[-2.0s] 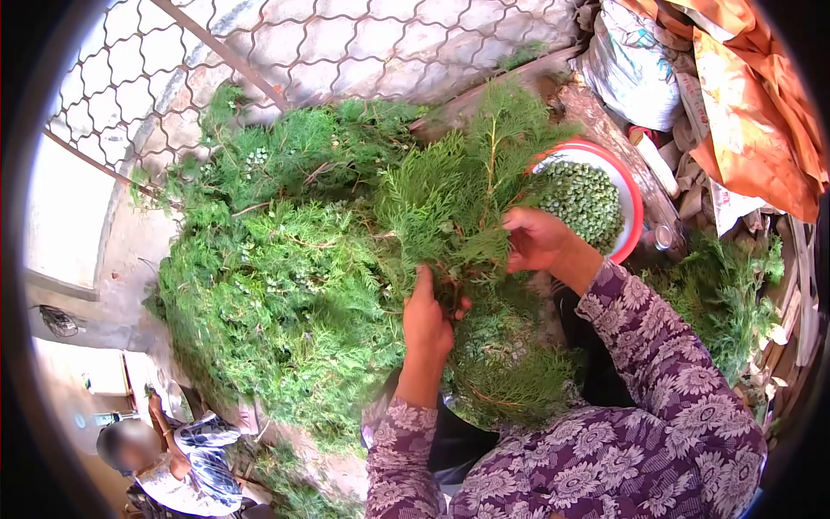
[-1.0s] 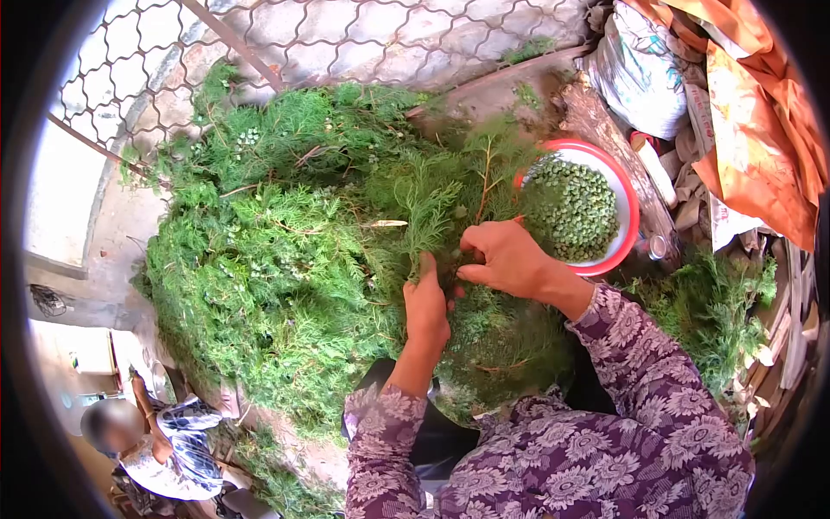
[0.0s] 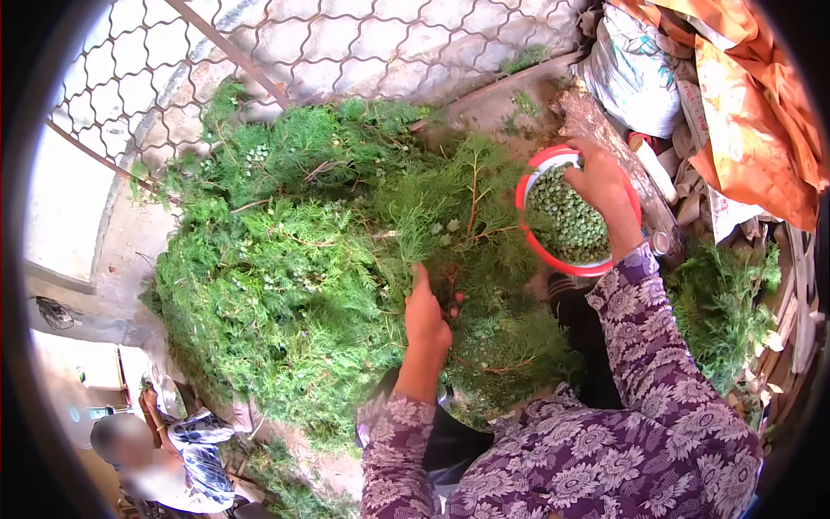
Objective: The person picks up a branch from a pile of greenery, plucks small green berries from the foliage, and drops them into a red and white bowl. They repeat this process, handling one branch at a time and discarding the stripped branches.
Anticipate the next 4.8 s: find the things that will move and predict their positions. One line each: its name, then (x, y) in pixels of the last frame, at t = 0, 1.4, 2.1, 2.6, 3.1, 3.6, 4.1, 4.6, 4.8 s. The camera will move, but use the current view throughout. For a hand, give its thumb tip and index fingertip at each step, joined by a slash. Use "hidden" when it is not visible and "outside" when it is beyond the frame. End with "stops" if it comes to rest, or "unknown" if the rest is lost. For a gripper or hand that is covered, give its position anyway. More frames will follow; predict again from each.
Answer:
green cypress branch: (460, 234) (474, 245) (484, 244) (475, 245) (475, 244) (477, 245) (455, 225) (442, 192) (439, 197)
left hand: (416, 265)/(441, 266) (433, 266)/(455, 268) (446, 262)/(458, 269) (443, 266)/(456, 274) (437, 265)/(455, 269) (466, 274)/(461, 274) (442, 261)/(436, 261) (477, 272)/(444, 234) (483, 280)/(453, 244)
right hand: (563, 166)/(561, 150) (515, 180)/(507, 180) (481, 247)/(480, 229) (495, 217)/(497, 221) (481, 255)/(482, 239) (519, 182)/(515, 192) (548, 188)/(549, 172) (463, 245)/(445, 223) (468, 239)/(456, 220)

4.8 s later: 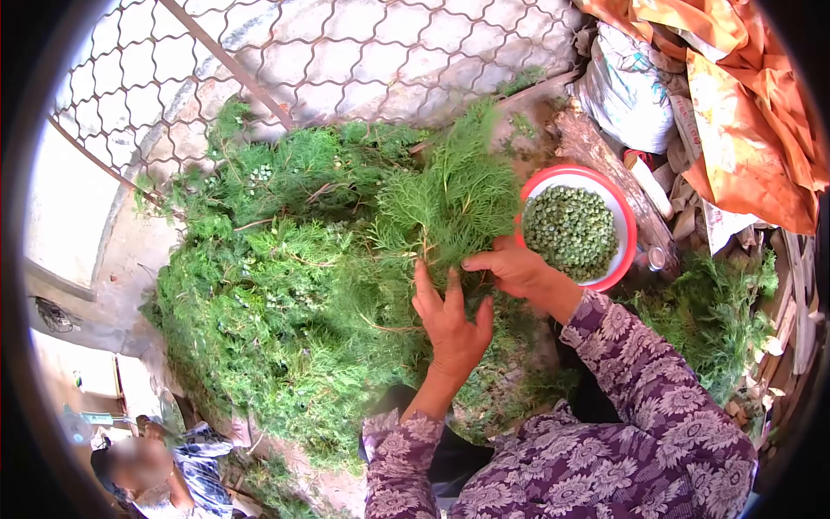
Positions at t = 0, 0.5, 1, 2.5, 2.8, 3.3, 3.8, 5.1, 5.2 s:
green cypress branch: (438, 221) (426, 245) (425, 253) (444, 245) (431, 255) (436, 253) (433, 248) (508, 242) (513, 249)
left hand: (481, 299)/(452, 266) (427, 282)/(417, 275) (408, 277)/(419, 272) (445, 284)/(438, 276) (428, 290)/(423, 282) (443, 288)/(436, 279) (440, 288)/(432, 279) (470, 312)/(460, 302) (474, 318)/(469, 308)
right hand: (466, 261)/(454, 242) (466, 287)/(456, 274) (507, 200)/(509, 176) (474, 270)/(468, 264) (507, 238)/(495, 237) (461, 299)/(464, 286) (463, 304)/(469, 290) (520, 223)/(499, 212) (499, 247)/(492, 222)

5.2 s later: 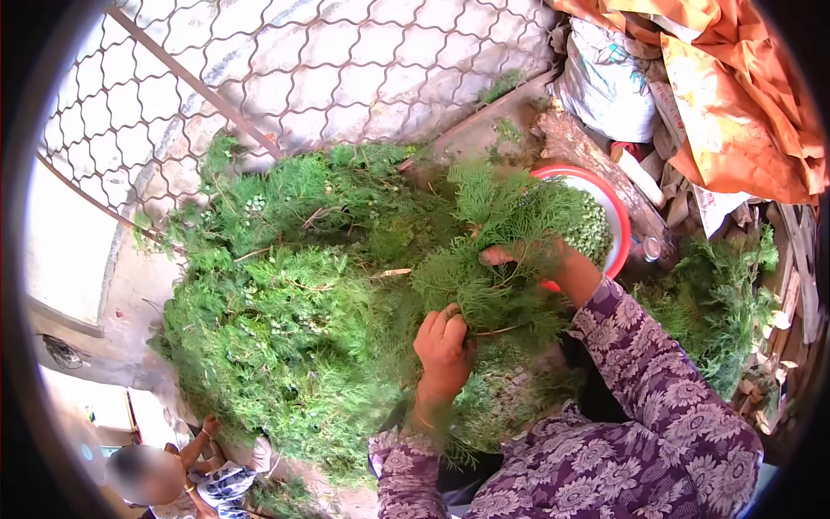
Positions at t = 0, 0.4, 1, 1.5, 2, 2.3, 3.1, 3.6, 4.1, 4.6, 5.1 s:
green cypress branch: (499, 259) (512, 270) (747, 226) (716, 293) hidden hidden hidden hidden hidden hidden hidden
left hand: (467, 330)/(459, 321) (456, 330)/(451, 319) (440, 312)/(431, 293) (382, 306)/(395, 299) (376, 325)/(389, 317) (375, 359)/(389, 349) (464, 411)/(453, 383) (471, 412)/(464, 384) (470, 407)/(462, 381) stops
right hand: (483, 260)/(476, 235) (498, 261)/(491, 243) (778, 254)/(771, 242) (734, 312)/(720, 314) (473, 230)/(466, 228) (464, 261)/(461, 261) (489, 309)/(485, 301) (484, 286)/(486, 287) (489, 297)/(491, 292) (492, 287)/(489, 287) (476, 285)/(478, 283)

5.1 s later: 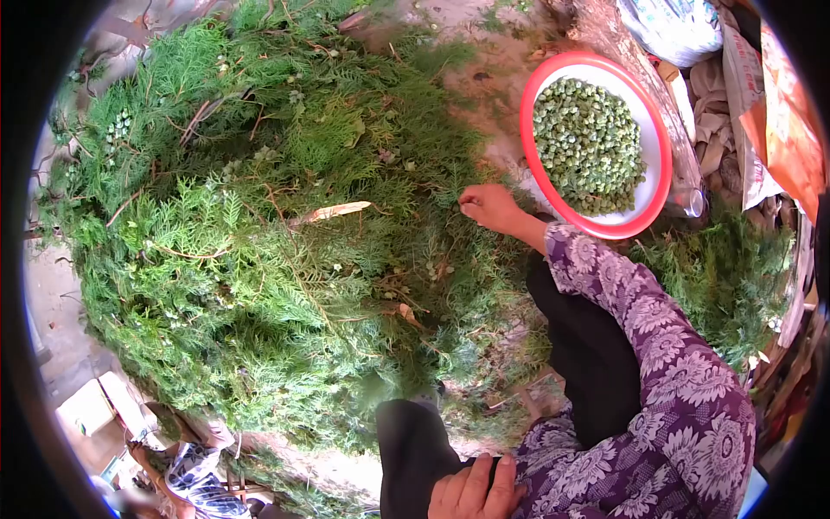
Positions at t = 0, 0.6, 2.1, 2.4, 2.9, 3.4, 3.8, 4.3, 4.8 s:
right hand: (465, 207)/(467, 202) (484, 193)/(484, 180) (466, 321)/(470, 300) (477, 311)/(483, 306) (477, 303)/(473, 299) (458, 331)/(451, 323) (469, 290)/(462, 283) (474, 286)/(465, 278) (456, 268)/(457, 271)

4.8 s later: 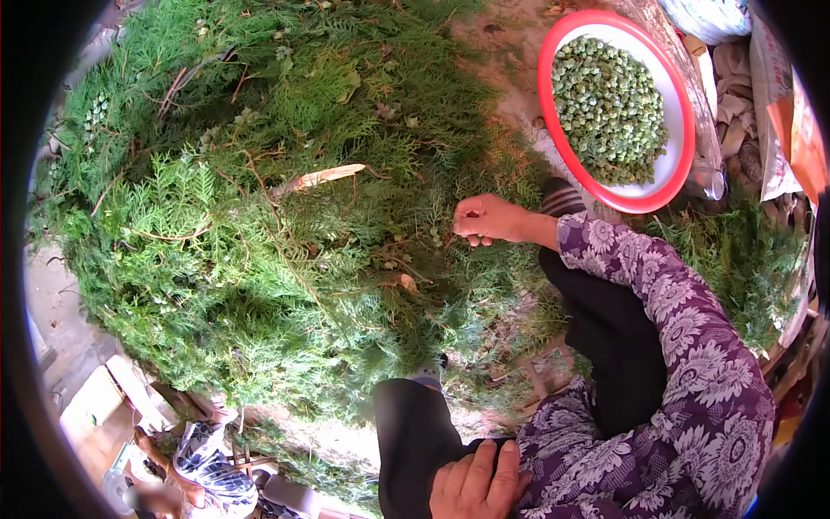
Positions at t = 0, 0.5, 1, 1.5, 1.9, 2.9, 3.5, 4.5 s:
handful of small green berries: hidden hidden (468, 233) outside outside hidden hidden hidden
left hand: (526, 472)/(512, 444) (526, 473)/(511, 444) (524, 482)/(511, 453) outside outside outside outside/(159, 516) outside
right hand: (460, 228)/(461, 232) (452, 239)/(438, 230) (471, 232)/(466, 231) outside outside (681, 506)/(674, 472) (695, 127)/(694, 106) (280, 258)/(286, 204)

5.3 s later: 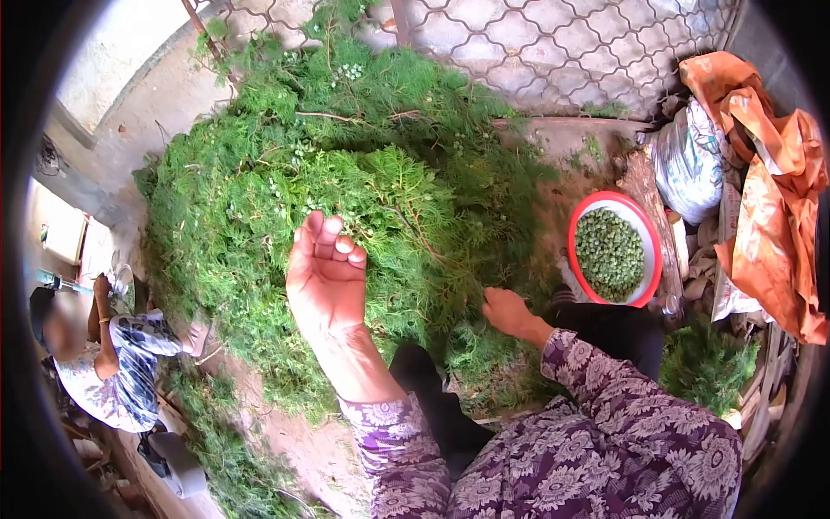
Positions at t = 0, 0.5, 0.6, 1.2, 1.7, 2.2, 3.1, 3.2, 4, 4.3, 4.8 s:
forked cypress branch with berries: (434, 253) (480, 248) (503, 251) (551, 320) (533, 275) (448, 244) (508, 243) (526, 254) (567, 282) (560, 284) (566, 270)
left hand: (296, 233)/(314, 217) (316, 223)/(332, 209) (334, 215)/(349, 203) (557, 323)/(578, 270) (569, 286)/(558, 229) (489, 217)/(466, 203) (496, 227)/(470, 210) (518, 236)/(503, 216) (583, 280)/(574, 244) (578, 297)/(577, 292) (580, 287)/(568, 297)
right hand: (486, 303)/(491, 301) (550, 313)/(561, 312) (574, 320)/(585, 321) (602, 331)/(615, 337) (644, 236)/(609, 270) (609, 251)/(601, 233) (593, 248)/(586, 246) (593, 247)/(586, 245) (596, 265)/(586, 260) (588, 264)/(578, 250) (613, 238)/(603, 241)

